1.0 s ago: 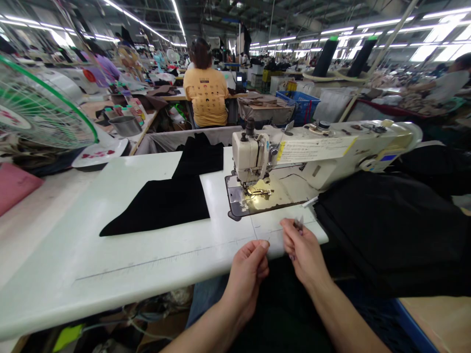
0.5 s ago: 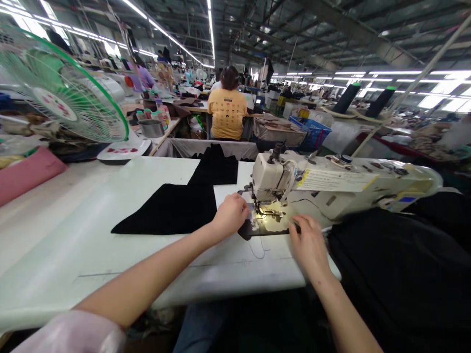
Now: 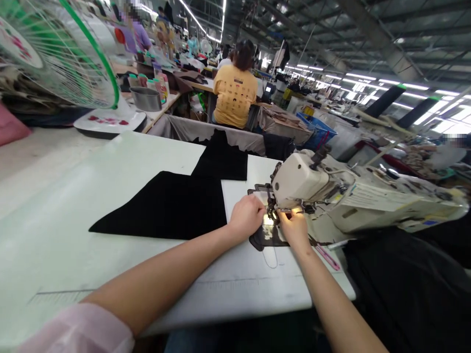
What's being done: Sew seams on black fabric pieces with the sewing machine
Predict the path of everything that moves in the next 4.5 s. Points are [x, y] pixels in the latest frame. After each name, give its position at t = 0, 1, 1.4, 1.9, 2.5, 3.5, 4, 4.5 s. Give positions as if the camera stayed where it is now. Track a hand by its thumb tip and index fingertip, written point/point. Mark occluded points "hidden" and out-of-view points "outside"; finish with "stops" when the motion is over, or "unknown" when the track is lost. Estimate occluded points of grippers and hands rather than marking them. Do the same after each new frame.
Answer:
right hand: [276, 208]/[280, 204] [277, 211]/[281, 217] stops

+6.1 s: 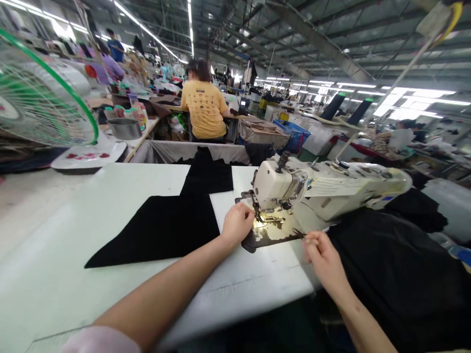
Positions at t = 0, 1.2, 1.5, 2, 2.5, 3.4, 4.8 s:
black fabric piece: [163, 231] [177, 246] [214, 299] [217, 299] [232, 295] [260, 288] [265, 289]
left hand: [249, 212]/[251, 221] [219, 287]/[220, 292] [268, 348]/[264, 339] [196, 257]/[191, 260] [209, 255]/[198, 252] [232, 248]/[222, 242] [227, 246]/[200, 247]
right hand: [304, 238]/[307, 243] [301, 267]/[294, 262] [265, 255]/[264, 251] [259, 253]/[263, 253] [270, 263]/[268, 255] [304, 253]/[293, 243] [316, 246]/[312, 249]

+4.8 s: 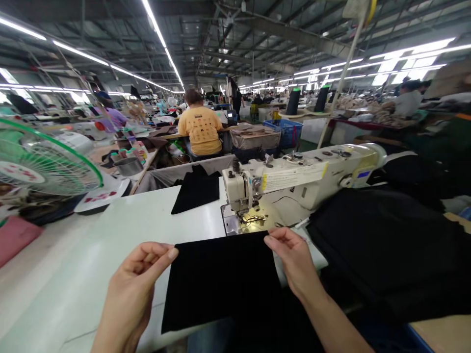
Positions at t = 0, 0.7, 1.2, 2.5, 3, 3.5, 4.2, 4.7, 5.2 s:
black fabric piece: [221, 280] [207, 287] [218, 270] [215, 225] [208, 212] [203, 199] stops
black fabric piece: hidden hidden hidden hidden hidden [354, 230] [312, 258] [267, 278] [230, 294]
left hand: [181, 249]/[165, 254] [228, 224]/[227, 223] [237, 222]/[236, 219] [241, 248]/[249, 243] [229, 228]/[236, 219] [221, 229]/[227, 222] [253, 236]/[250, 244] unknown
right hand: [266, 238]/[271, 241] [254, 300]/[253, 302] [268, 287]/[257, 288] [253, 244]/[245, 242] [265, 226]/[260, 222] [339, 230]/[343, 235] [302, 275]/[296, 257] unknown

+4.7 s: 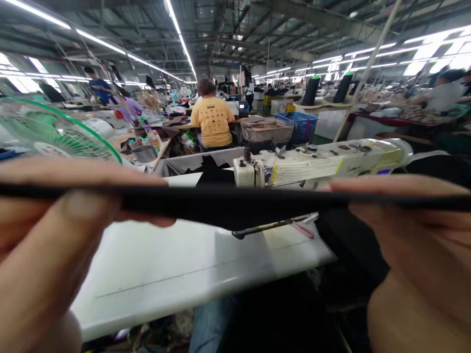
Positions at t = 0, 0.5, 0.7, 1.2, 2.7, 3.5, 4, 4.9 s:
black fabric piece: [262, 257] [228, 273] [227, 262] [225, 260] [216, 259] [226, 256] [244, 256] [232, 254]

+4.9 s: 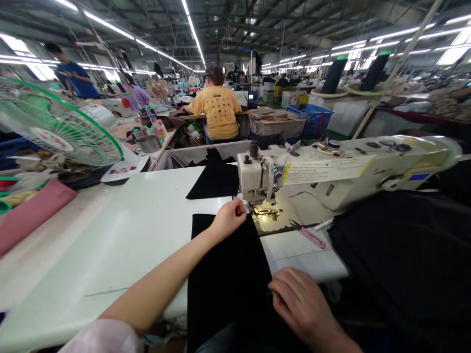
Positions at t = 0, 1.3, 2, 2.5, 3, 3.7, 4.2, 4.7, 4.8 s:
black fabric piece: [228, 272] [222, 214] [219, 195] [215, 187] stops
black fabric piece: hidden hidden [400, 235] [390, 237] [318, 271] [289, 250] [254, 265] [237, 272] [239, 262]
left hand: [243, 215]/[241, 214] [249, 243]/[258, 240] [235, 217]/[245, 208] [272, 271]/[287, 244] [252, 243]/[250, 245] [202, 197]/[207, 189] unknown
right hand: [280, 289]/[268, 292] [264, 241]/[255, 239] [342, 232]/[347, 225] [360, 258]/[361, 262] [274, 345]/[281, 295] [320, 231]/[305, 214] unknown

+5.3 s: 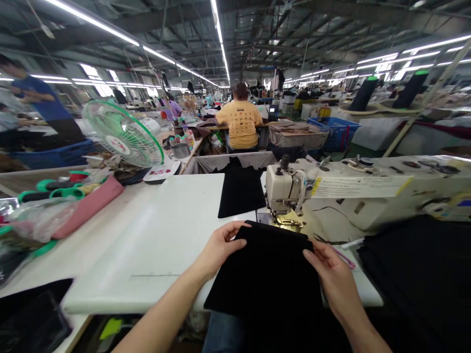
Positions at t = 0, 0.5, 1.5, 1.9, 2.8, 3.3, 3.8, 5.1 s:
black fabric piece: [265, 272] [267, 276] [261, 275] [268, 281] [251, 274] [252, 262] [250, 234] [235, 196]
left hand: [247, 242]/[250, 229] [238, 231]/[239, 231] [236, 231]/[226, 227] [238, 235]/[225, 230] [267, 222]/[267, 221] [269, 216]/[270, 212] [275, 276]/[285, 269] [257, 225]/[262, 221]
right hand: [305, 248]/[303, 242] [319, 254]/[316, 249] [318, 255]/[317, 251] [315, 248]/[317, 252] [304, 303]/[293, 302] [305, 295]/[291, 292] [297, 273]/[281, 265] [402, 263]/[408, 268]

